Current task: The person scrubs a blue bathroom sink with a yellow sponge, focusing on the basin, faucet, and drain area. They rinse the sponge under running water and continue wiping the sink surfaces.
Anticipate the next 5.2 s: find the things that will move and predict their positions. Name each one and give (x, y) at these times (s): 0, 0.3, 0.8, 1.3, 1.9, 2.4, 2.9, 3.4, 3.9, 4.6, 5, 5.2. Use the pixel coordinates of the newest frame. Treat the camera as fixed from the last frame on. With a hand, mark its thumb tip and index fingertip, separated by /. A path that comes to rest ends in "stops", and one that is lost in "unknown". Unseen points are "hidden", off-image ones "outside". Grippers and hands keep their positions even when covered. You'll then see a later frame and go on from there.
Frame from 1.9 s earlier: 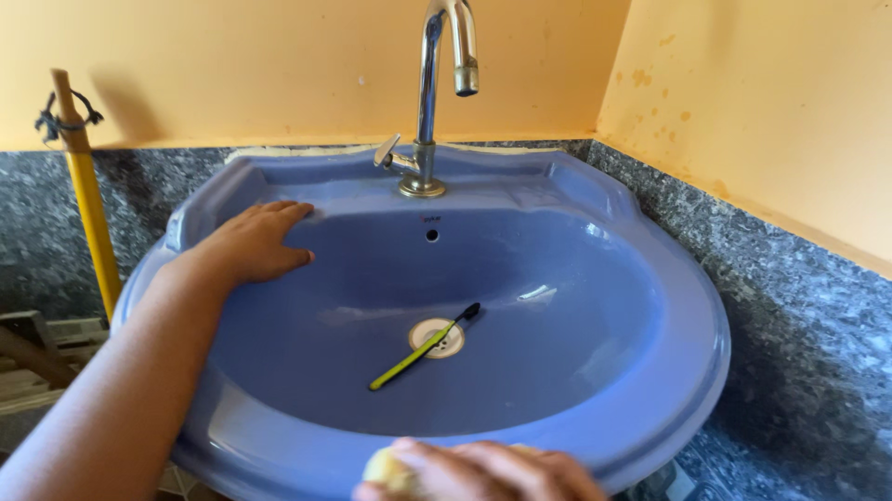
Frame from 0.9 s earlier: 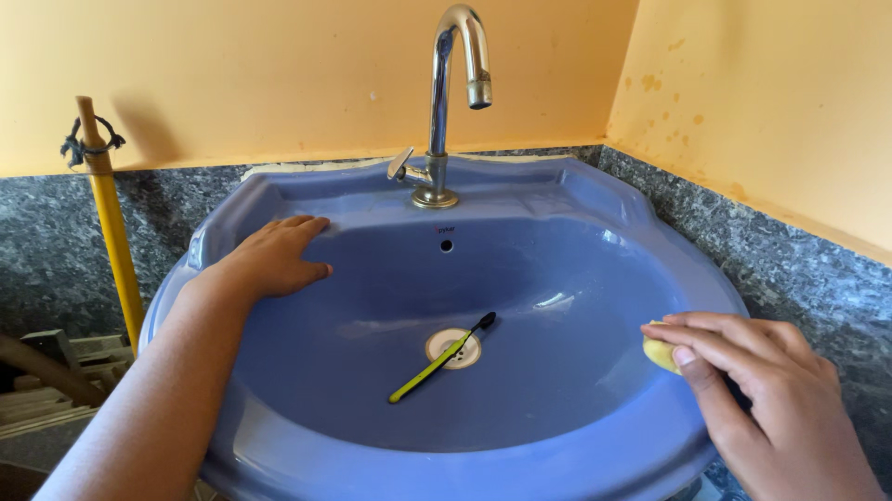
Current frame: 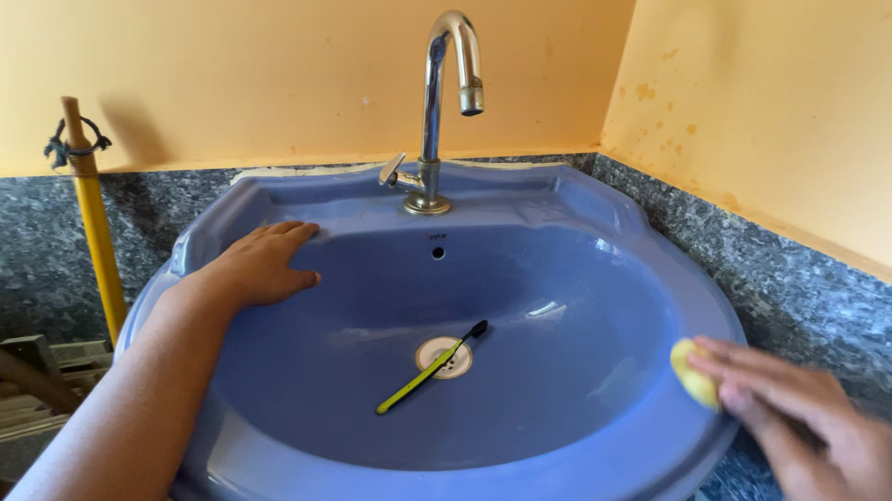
yellow sponge: (694, 373) (672, 274) (645, 268) (653, 280) (536, 214) (493, 210) (502, 201) (478, 202) (462, 215) (468, 207) (456, 213) (492, 205)
left hand: (314, 279)/(312, 225) (314, 280)/(313, 225) (312, 282)/(311, 226) (310, 284)/(308, 226) (308, 282)/(311, 226) (308, 284)/(310, 226) (309, 285)/(311, 225) (319, 291)/(308, 230) (334, 262)/(308, 236) (338, 254)/(308, 234) (336, 250)/(309, 235) (337, 245)/(312, 234)
right hand: (725, 383)/(699, 359) (685, 283)/(669, 266) (658, 275)/(646, 263) (662, 281)/(649, 277) (531, 211)/(518, 209) (475, 216)/(488, 206) (513, 225)/(502, 202) (500, 231)/(475, 196) (496, 231)/(455, 197) (468, 221)/(470, 215) (459, 226)/(455, 198) (491, 221)/(490, 195)

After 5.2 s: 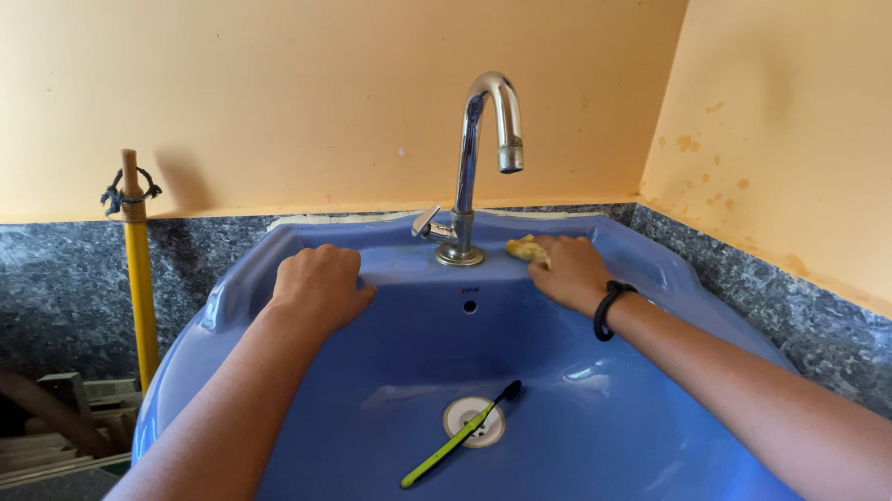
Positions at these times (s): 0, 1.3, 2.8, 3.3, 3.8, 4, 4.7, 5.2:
yellow sponge: (528, 250) (433, 314) (498, 448) hidden hidden hidden (608, 478) (616, 480)
green and black toothbrush: (463, 434) (463, 434) (552, 457) (504, 388) stops
left hand: (370, 293)/(345, 280) (353, 280)/(356, 276) (356, 287)/(357, 274) (357, 293)/(352, 278) (357, 288)/(355, 270) (358, 288)/(355, 272) (360, 289)/(359, 265) (360, 292)/(359, 264)
right hand: (527, 267)/(526, 240) (450, 324)/(432, 314) (487, 466)/(475, 442) outside/(515, 498) outside outside (601, 497)/(580, 467) outside/(577, 481)

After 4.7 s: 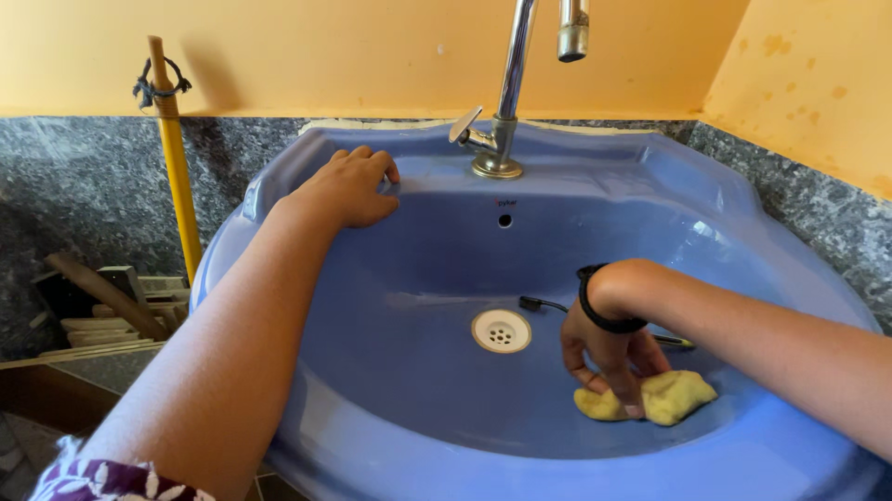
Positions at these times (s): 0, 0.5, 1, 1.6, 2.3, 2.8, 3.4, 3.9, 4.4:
yellow sponge: (647, 399) (655, 401) (642, 390) (650, 342) (637, 331) (579, 311) (601, 338) (480, 305) (458, 305)
green and black toothbrush: (599, 321) (599, 321) (599, 321) (564, 288) (511, 338) stops
right hand: (639, 415)/(616, 388) (635, 426)/(612, 401) (625, 408)/(609, 384) (609, 394)/(594, 376) (595, 306)/(593, 298) (566, 298)/(561, 289) (550, 310)/(544, 301) (500, 311)/(486, 298) (473, 311)/(459, 300)

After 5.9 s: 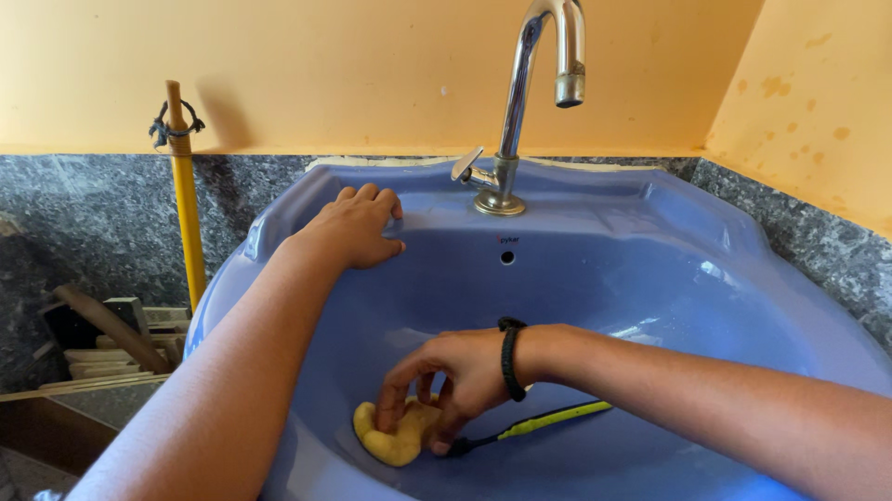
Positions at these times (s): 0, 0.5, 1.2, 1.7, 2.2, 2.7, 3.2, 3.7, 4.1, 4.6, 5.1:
yellow sponge: (399, 431) (566, 359) (477, 401) (465, 446) (446, 409) (427, 408) (430, 403) (457, 426) (537, 415) (528, 390) (526, 392)
green and black toothbrush: (530, 424) (530, 424) (406, 325) (393, 420) (395, 370) (549, 381) (549, 381) (549, 381) (549, 381) (481, 376) (510, 360)
right hand: (432, 449)/(383, 428) (530, 349)/(512, 334) (472, 418)/(459, 385) (455, 449)/(435, 424) (443, 407)/(419, 388) (436, 403)/(406, 385) (434, 404)/(410, 373) (458, 423)/(429, 402) (529, 419)/(500, 411) (530, 389)/(499, 383) (523, 404)/(494, 388)

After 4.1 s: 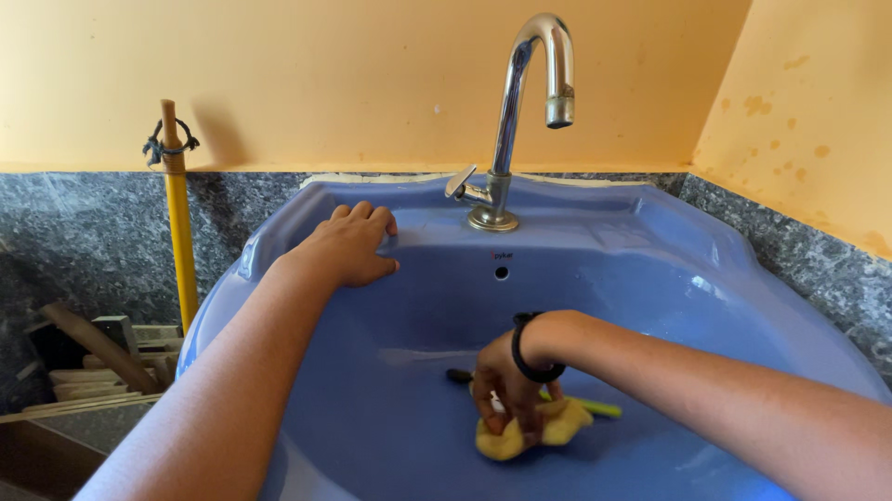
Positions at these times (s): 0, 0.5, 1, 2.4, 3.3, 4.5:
yellow sponge: (532, 427) (523, 402) (520, 404) (519, 390) (573, 426) (565, 410)
green and black toothbrush: (535, 394) (476, 388) (505, 373) (461, 339) (436, 391) (436, 391)
right hand: (525, 432)/(495, 424) (525, 401)/(494, 396) (518, 417)/(489, 401) (496, 376)/(481, 365) (547, 401)/(539, 404) (556, 442)/(554, 411)

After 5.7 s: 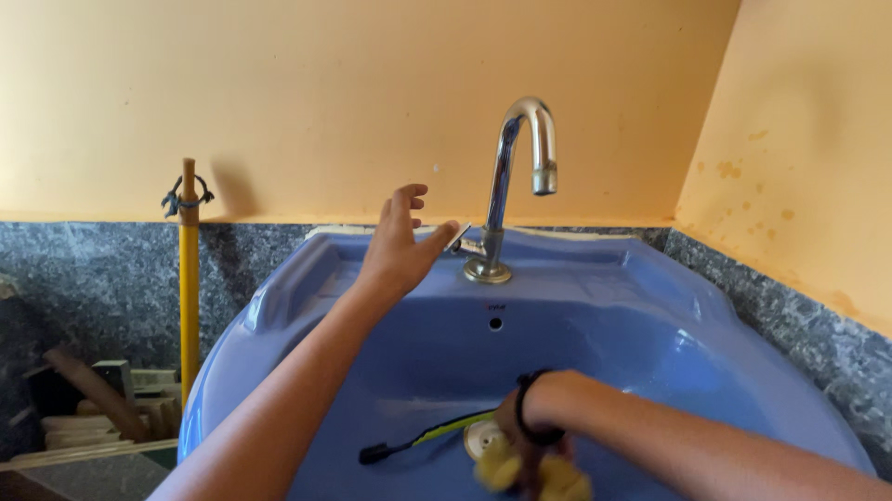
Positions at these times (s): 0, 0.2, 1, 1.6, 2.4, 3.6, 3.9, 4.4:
yellow sponge: (532, 475) (498, 481) (536, 456) (519, 396) (527, 371) (496, 326) (497, 316) hidden
left hand: (461, 232)/(427, 193) (486, 234)/(454, 196) (461, 241)/(460, 239) (463, 222)/(453, 243) (464, 221)/(454, 241) (464, 221)/(453, 236) (463, 222)/(453, 236) (461, 226)/(453, 226)
right hand: (530, 490)/(530, 464) (510, 495)/(498, 470) (538, 477)/(524, 442) (514, 387)/(497, 380) (511, 377)/(505, 367) (475, 347)/(486, 333) (476, 325)/(493, 327) (488, 326)/(509, 336)

